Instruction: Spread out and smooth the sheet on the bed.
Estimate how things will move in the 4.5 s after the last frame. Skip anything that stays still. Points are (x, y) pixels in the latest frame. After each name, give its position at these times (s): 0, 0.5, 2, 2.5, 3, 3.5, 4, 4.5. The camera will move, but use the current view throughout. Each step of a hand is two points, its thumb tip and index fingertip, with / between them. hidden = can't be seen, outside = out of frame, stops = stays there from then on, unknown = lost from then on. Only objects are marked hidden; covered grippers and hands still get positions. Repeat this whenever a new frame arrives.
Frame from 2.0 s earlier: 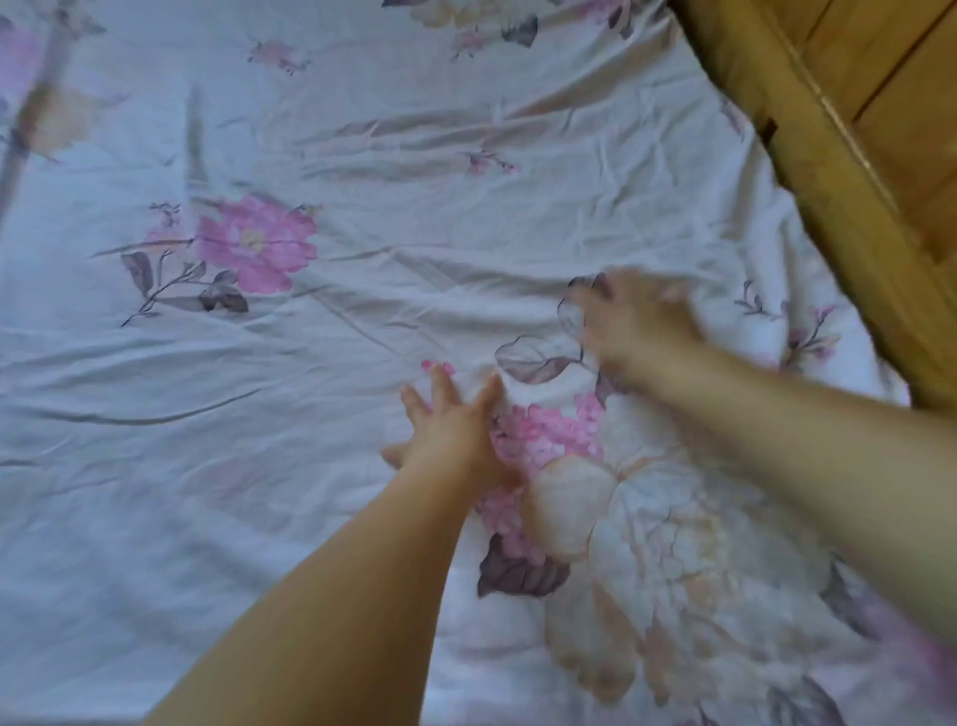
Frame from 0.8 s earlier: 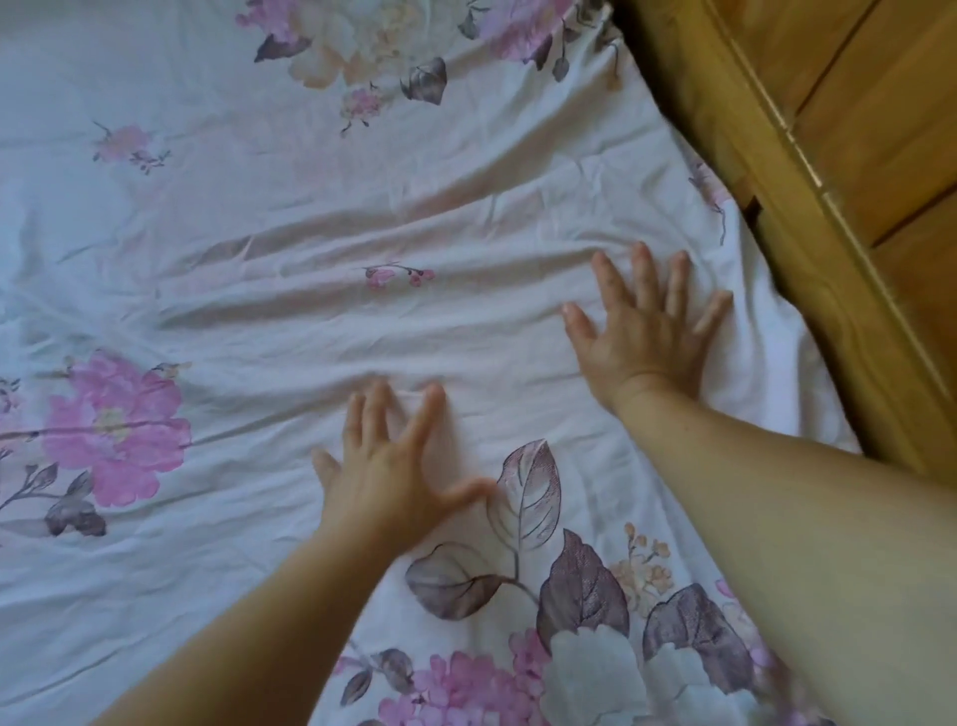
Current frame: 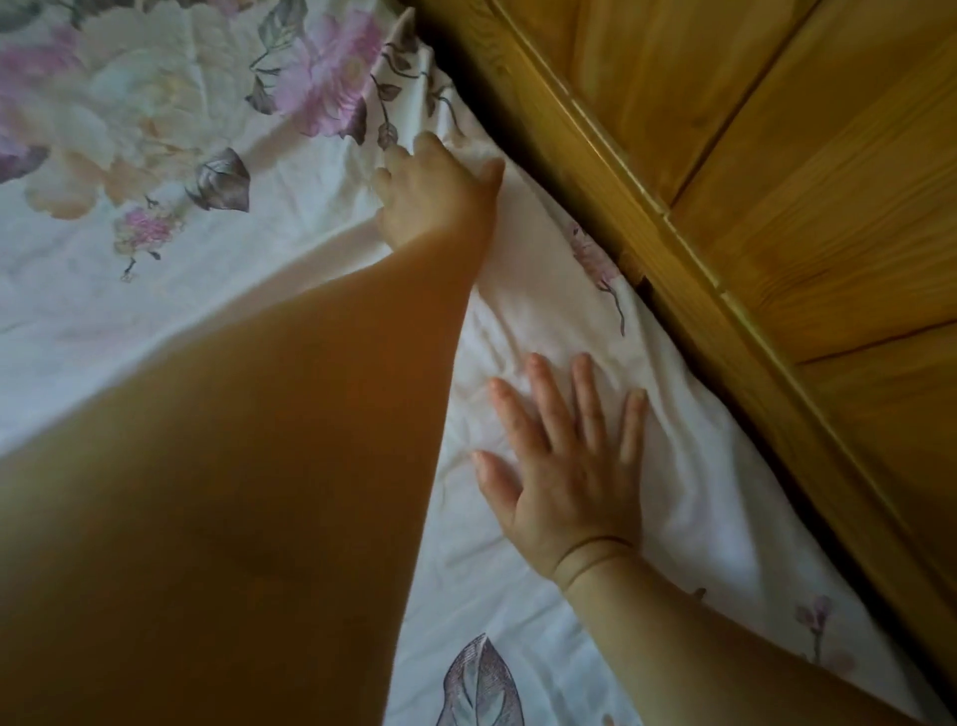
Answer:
pale pink floral bed sheet: (478, 344) (487, 334) (258, 328) (178, 314) (182, 284) (218, 293) (201, 289) (161, 245)
left hand: (484, 157)/(430, 148) (500, 157)/(504, 159) (188, 302)/(121, 279) (196, 312)/(136, 286) (206, 317)/(151, 299) (194, 307)/(135, 286) (194, 308)/(137, 289) (190, 277)/(130, 252)
right hand: (484, 448)/(504, 383) (487, 446)/(501, 380) (445, 349)/(470, 320) (275, 65)/(273, 34) (180, 198)/(181, 153) (352, 105)/(363, 58) (261, 127)/(267, 80) (201, 148)/(219, 94)

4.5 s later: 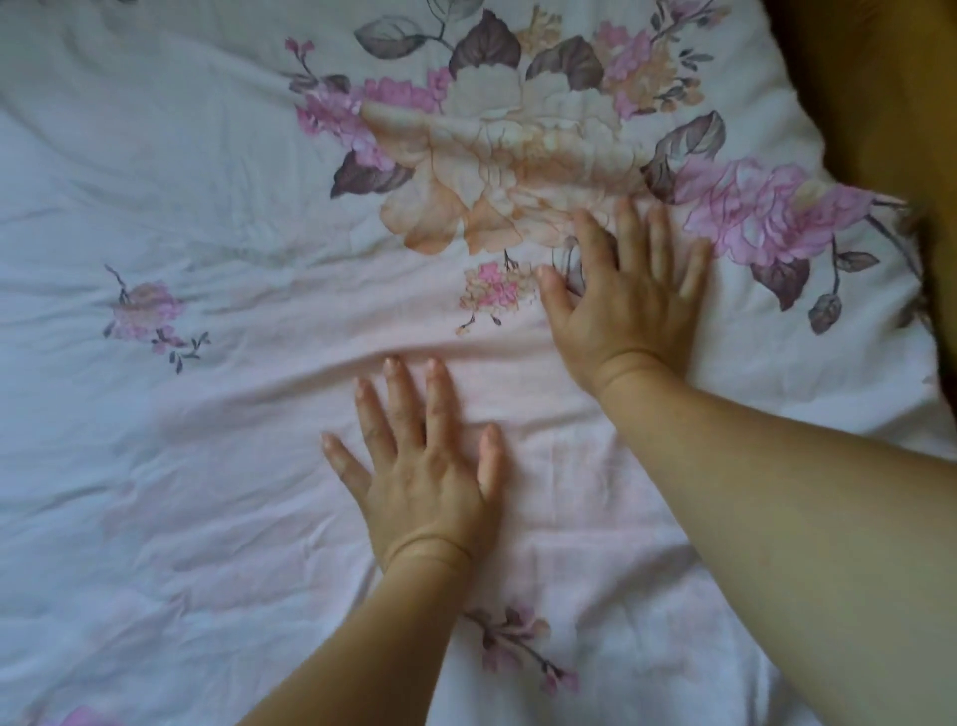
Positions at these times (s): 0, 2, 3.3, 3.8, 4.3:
pale pink floral bed sheet: (464, 359) (428, 181) (496, 118) (478, 66) (487, 91)
left hand: (494, 426)/(430, 353) (494, 140)/(435, 82) (557, 33)/outside (558, 25)/outside (557, 38)/(514, 4)
right hand: (544, 268)/(580, 207) outside outside unknown

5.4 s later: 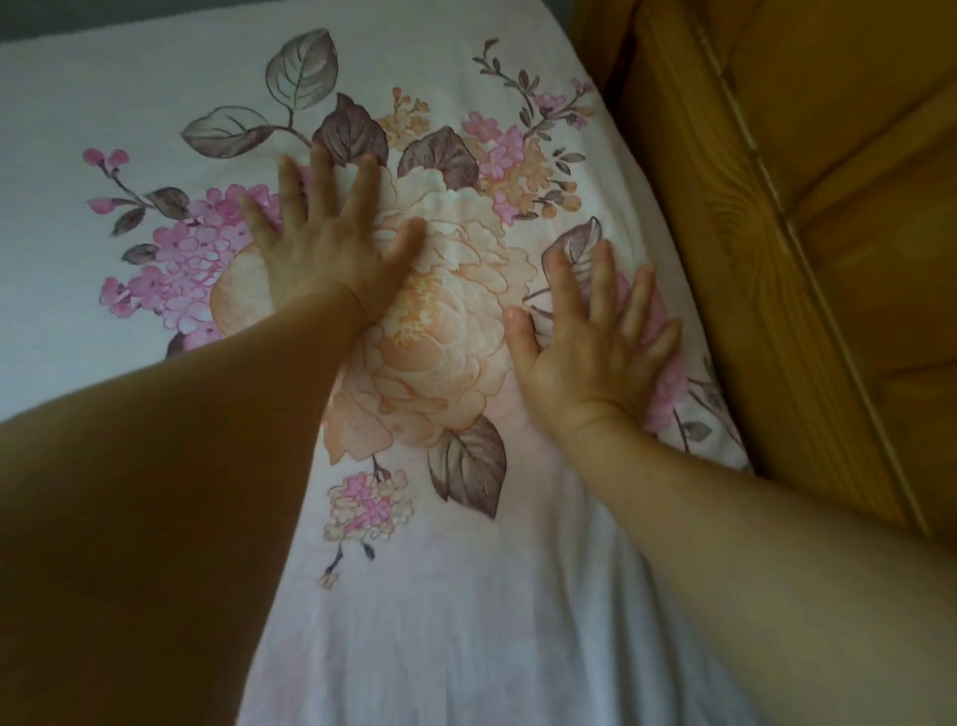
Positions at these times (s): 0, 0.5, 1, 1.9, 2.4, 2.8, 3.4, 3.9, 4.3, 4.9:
pale pink floral bed sheet: (404, 359) (368, 401) (465, 493) (407, 628) (486, 643) (522, 715) outside outside outside outside
left hand: (418, 220)/(367, 157) (474, 570)/(417, 486) (465, 545)/(406, 475) outside outside outside outside unknown
right hand: (509, 310)/(554, 246) (513, 348)/(528, 264) (744, 674)/(783, 603) (732, 704)/(763, 617) outside outside outside unknown

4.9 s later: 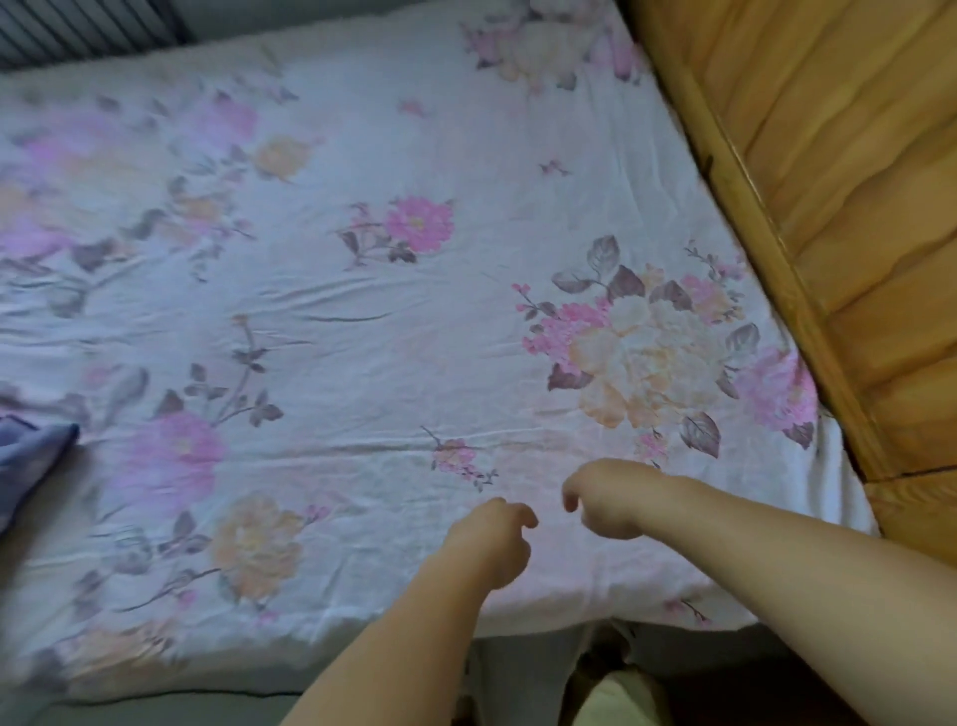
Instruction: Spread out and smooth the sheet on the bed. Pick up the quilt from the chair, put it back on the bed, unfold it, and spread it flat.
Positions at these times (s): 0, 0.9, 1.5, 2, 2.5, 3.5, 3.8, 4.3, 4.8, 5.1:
left hand: (513, 531)/(534, 507) (245, 598)/(270, 569) (339, 528)/(370, 509) (361, 641)/(392, 634) outside unknown
right hand: (593, 501)/(567, 500) (440, 566)/(425, 562) (516, 618)/(506, 603) outside outside unknown

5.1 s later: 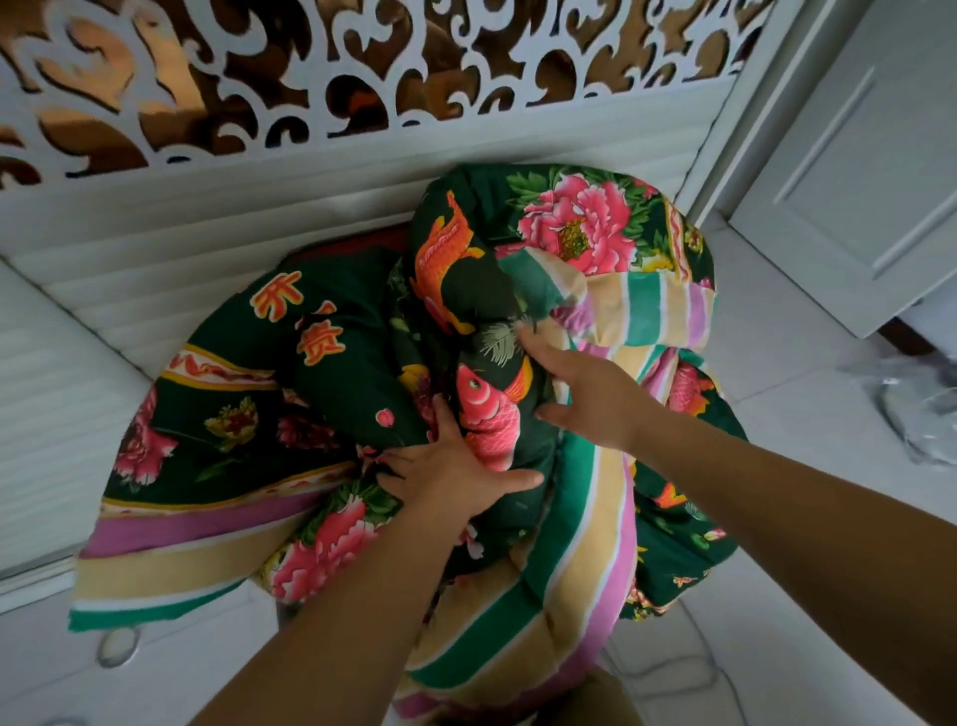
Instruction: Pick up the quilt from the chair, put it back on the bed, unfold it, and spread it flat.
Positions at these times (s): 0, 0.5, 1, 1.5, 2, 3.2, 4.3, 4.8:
dark green floral quilt: (471, 419) (507, 386) (511, 404) (503, 408) (520, 420) (527, 420) (503, 435) (502, 445)
left hand: (539, 470)/(430, 392) (519, 428)/(420, 396) (506, 445)/(425, 433) (503, 455)/(431, 453) (464, 504)/(426, 485) (450, 498)/(421, 492) (445, 492)/(411, 478) (443, 509)/(416, 496)
right hand: (534, 408)/(521, 316) (574, 332)/(569, 281) (541, 240)/(543, 249) (546, 285)/(549, 269) (595, 279)/(595, 257) (609, 284)/(545, 284) (556, 320)/(508, 278) (547, 355)/(504, 295)

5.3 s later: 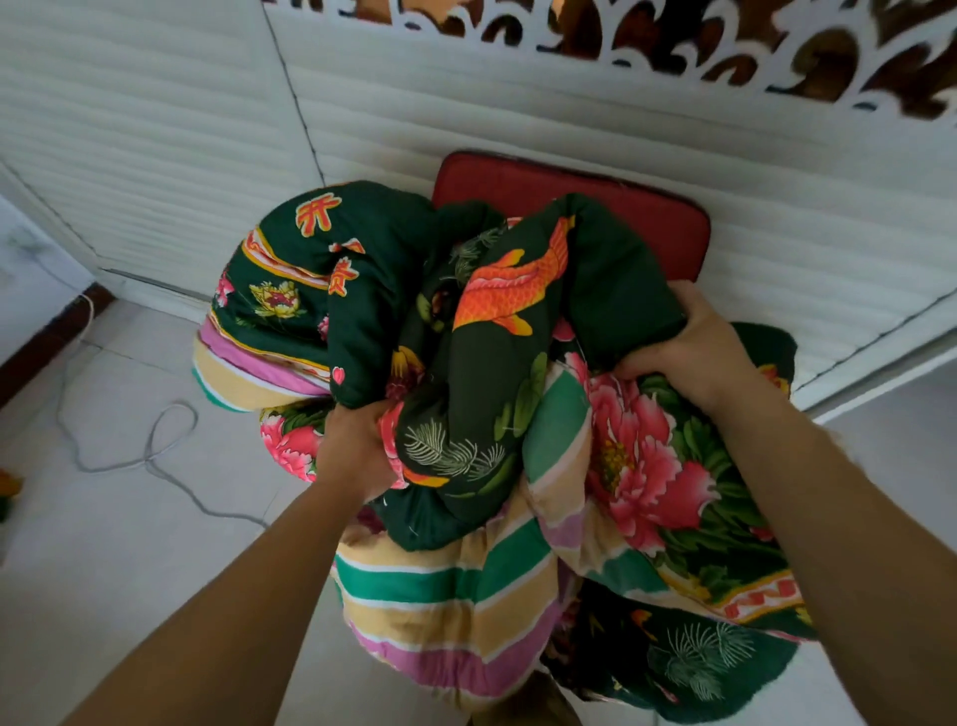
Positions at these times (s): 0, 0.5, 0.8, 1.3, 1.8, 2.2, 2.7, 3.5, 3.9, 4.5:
dark green floral quilt: (508, 434) (379, 631) outside hidden hidden hidden hidden hidden hidden hidden
left hand: (423, 445)/(413, 416) (190, 573)/(191, 536) outside unknown
right hand: (611, 372)/(640, 298) (470, 501)/(478, 414) outside unknown

